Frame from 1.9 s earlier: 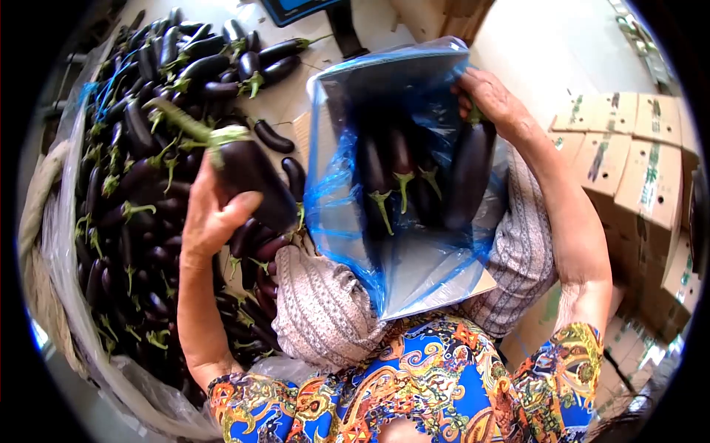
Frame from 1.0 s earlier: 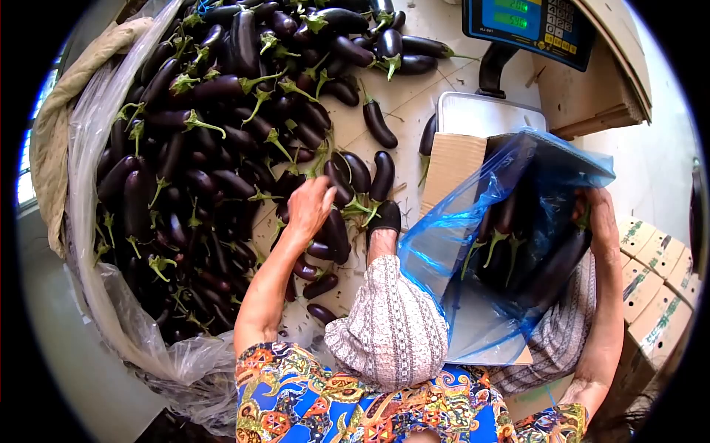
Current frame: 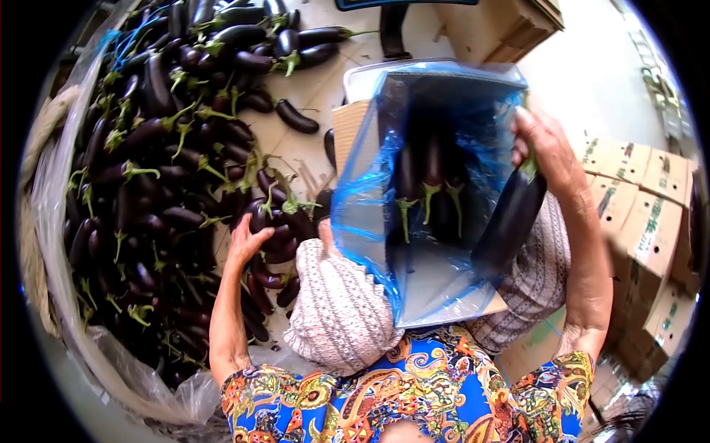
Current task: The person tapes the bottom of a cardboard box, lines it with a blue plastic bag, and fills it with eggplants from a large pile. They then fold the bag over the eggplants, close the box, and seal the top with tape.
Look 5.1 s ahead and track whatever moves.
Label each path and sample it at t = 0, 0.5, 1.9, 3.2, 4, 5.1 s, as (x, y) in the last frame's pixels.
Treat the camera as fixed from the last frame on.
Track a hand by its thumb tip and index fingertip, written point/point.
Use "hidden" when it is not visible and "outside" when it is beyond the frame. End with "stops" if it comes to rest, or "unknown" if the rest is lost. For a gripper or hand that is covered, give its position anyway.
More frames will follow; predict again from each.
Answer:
large long eggplant: (510, 219) (494, 226) (501, 230) (534, 247) (541, 247) (478, 226)
small curved eggplant: hidden hidden (249, 102) (466, 211) (449, 244) (422, 239)
left hand: (270, 229)/(255, 215) (276, 217)/(263, 193) (236, 114)/(260, 103) (462, 251)/(455, 199) (426, 259)/(435, 225) (349, 202)/(356, 176)
right hand: (517, 110)/(514, 137) (564, 121)/(543, 142) (503, 126)/(503, 152) (567, 157)/(552, 176) (566, 162)/(550, 180) (460, 160)/(459, 149)

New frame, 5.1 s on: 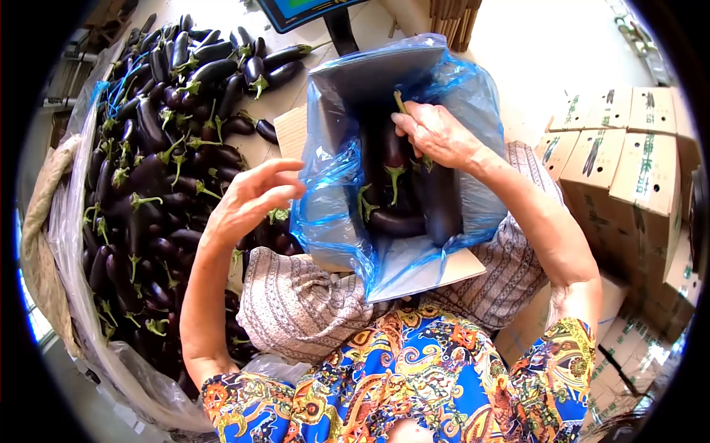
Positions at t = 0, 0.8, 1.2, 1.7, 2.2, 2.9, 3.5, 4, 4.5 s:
thick long-stemmed eggplant: hidden (279, 236) (266, 220) (406, 207) (406, 211) (396, 210) (398, 208) (401, 207) (404, 209)
short glossy eggplant: (254, 71) (254, 71) (254, 71) (254, 71) (254, 71) (254, 71) (279, 161) stops
slender dark eggplant: (231, 95) (231, 95) (231, 95) (231, 95) (231, 95) (231, 95) (231, 95) (235, 94) (349, 218)
left hand: (294, 190)/(303, 169) (282, 234)/(264, 227) (276, 218)/(250, 199) (412, 195)/(387, 145) (409, 205)/(377, 148) (253, 96)/(243, 105) (238, 160)/(240, 157) (240, 112)/(236, 118) (300, 169)/(327, 149)
right hand: (400, 135)/(400, 126) (420, 145)/(410, 124) (423, 165)/(414, 145) (434, 165)/(427, 155) (405, 181)/(381, 150) (402, 186)/(385, 157) (400, 184)/(386, 156) (398, 168)/(389, 154) (408, 171)/(396, 158)

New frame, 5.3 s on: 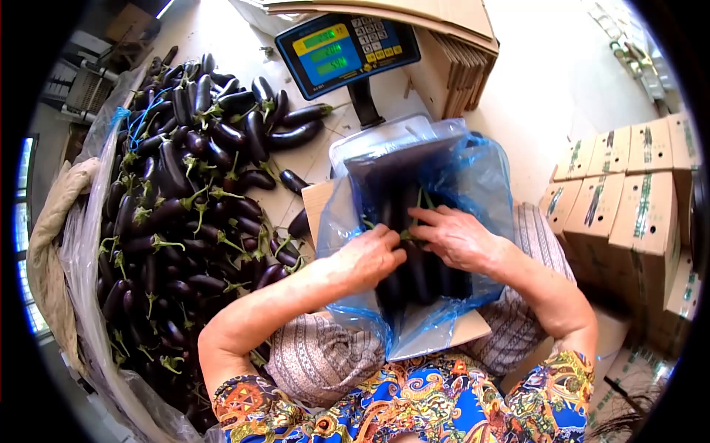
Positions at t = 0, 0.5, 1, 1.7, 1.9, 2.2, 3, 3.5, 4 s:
blue plastic bag: (416, 244) (416, 244) (416, 244) (414, 239) (420, 265) (423, 277) (434, 288) (438, 294) (421, 266)
left hand: (385, 272)/(397, 257) (340, 204)/(338, 185) (363, 198)/(330, 151) (321, 175)/(330, 172) (351, 281)/(364, 271) (340, 266)/(335, 231) (381, 348)/(397, 315) (397, 313)/(407, 307) (433, 301)/(430, 295)
right hand: (427, 246)/(416, 233) (498, 180)/(494, 167) (478, 161)/(481, 117) (479, 146)/(475, 144) (481, 266)/(483, 259) (504, 239)/(505, 222) (502, 312)/(503, 293) (487, 290)/(473, 290) (424, 316)/(423, 295)

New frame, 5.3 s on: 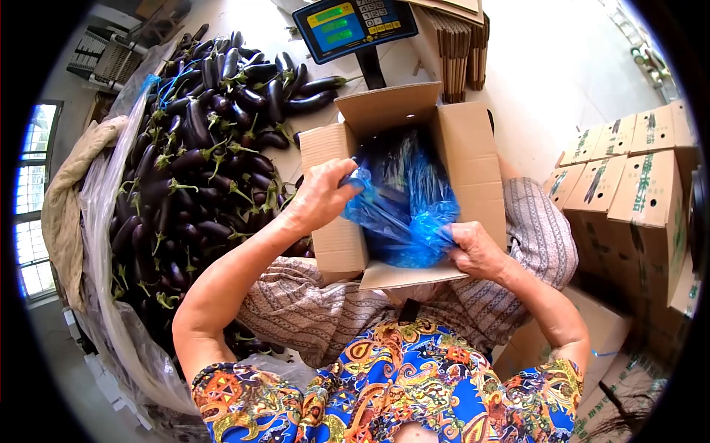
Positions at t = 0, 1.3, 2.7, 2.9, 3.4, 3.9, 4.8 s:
blue plastic bag: (402, 208) (397, 192) (402, 198) (404, 197) (403, 188) (400, 195) (385, 200)
left hand: (363, 193)/(366, 174) (422, 212)/(421, 206) (379, 182)/(385, 175) (393, 212)/(398, 205) (389, 219)/(396, 216) (377, 150)/(387, 136) (395, 198)/(398, 178)
right hand: (444, 246)/(438, 242) (414, 166)/(409, 164) (409, 208)/(407, 203) (416, 183)/(405, 170) (405, 205)/(401, 200) (411, 200)/(412, 197) (437, 305)/(417, 258)

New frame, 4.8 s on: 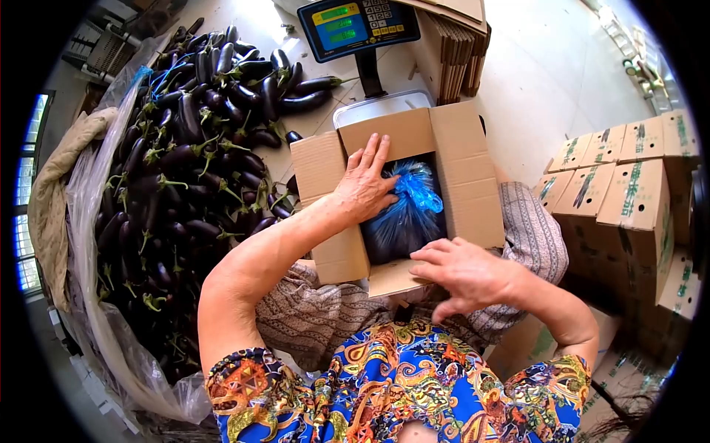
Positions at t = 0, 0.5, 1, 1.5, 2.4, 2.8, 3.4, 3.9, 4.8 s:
cardboard box: (397, 199) (397, 192) (387, 196) (379, 196) (400, 189) (403, 185) (404, 183) (398, 180) (406, 181)
left hand: (393, 199)/(396, 179) (396, 226)/(399, 172) (396, 229)/(397, 174) (381, 287)/(394, 274) (386, 171)/(375, 152) (398, 170)/(394, 122) (394, 135)/(389, 105) (391, 126)/(384, 97) (403, 129)/(400, 96)
right hand: (437, 305)/(418, 259) (417, 242)/(420, 212) (433, 218)/(434, 195) (411, 208)/(408, 182) (415, 201)/(425, 165) (417, 198)/(426, 161) (405, 134)/(424, 100) (408, 116)/(423, 94) (429, 131)/(431, 102)

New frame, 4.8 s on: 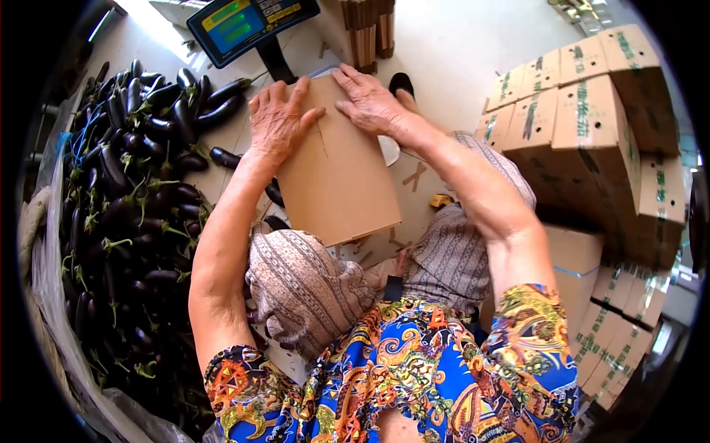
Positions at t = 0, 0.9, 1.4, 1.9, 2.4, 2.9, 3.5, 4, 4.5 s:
cardboard box: (335, 164) (326, 153) (319, 156) (319, 165) (319, 165) (323, 171) (320, 162) stops
yellow tape dispenser: (442, 202) (453, 212) (472, 179) (435, 106) (401, 115) (332, 109) (338, 86) (339, 99) (323, 91)
left hand: (316, 110)/(304, 77) (303, 100)/(292, 80) (306, 97)/(291, 82) (383, 121)/(366, 80) (350, 145)/(327, 95) (307, 139)/(283, 104) (305, 136)/(281, 102) stops
right hand: (345, 104)/(340, 73) (451, 229)/(465, 216) (483, 178)/(472, 179) (479, 76)/(437, 98) (406, 125)/(397, 84) (330, 129)/(332, 82) (338, 84)/(341, 64) (327, 87)/(330, 87) (326, 106)/(323, 71)

